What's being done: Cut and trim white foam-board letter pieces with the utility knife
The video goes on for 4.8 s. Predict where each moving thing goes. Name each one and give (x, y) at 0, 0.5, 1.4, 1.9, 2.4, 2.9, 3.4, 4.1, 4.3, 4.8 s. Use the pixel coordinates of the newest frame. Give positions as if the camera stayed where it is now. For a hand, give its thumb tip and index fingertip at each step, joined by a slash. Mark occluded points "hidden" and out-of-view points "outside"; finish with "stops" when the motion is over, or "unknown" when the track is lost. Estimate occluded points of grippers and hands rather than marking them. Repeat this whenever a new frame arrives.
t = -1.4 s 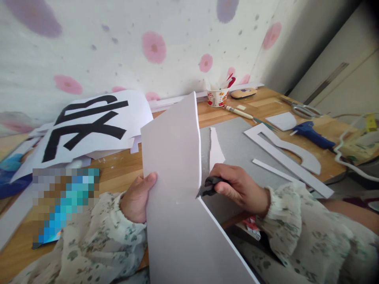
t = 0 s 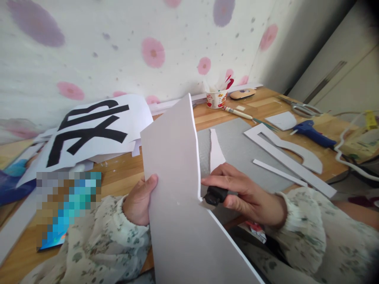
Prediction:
black utility knife: (215, 196) (217, 196) (231, 180) (226, 174) (222, 180) (217, 180) (217, 187) (219, 177) (218, 177) (219, 181)
left hand: (158, 176)/(172, 173) (160, 180)/(172, 176) (166, 176)/(171, 169) (170, 177)/(170, 169) (164, 176)/(171, 169) (163, 179)/(176, 177) (164, 180)/(178, 176) (165, 180)/(177, 179) stops
right hand: (225, 205)/(200, 183) (228, 206)/(204, 186) (214, 190)/(211, 187) (207, 179)/(212, 182) (221, 193)/(221, 186) (212, 191)/(215, 189) (210, 200)/(212, 199) (217, 188)/(222, 190) (212, 188)/(215, 188) (211, 191)/(214, 191)

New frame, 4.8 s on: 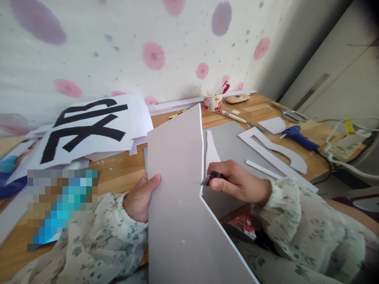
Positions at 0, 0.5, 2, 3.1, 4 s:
black utility knife: (214, 177) (214, 183) (215, 176) (213, 168) (214, 177)
right hand: (207, 186)/(210, 188) (208, 189)/(210, 191) (210, 184)/(210, 189) (206, 175)/(215, 182) (208, 184)/(213, 188)

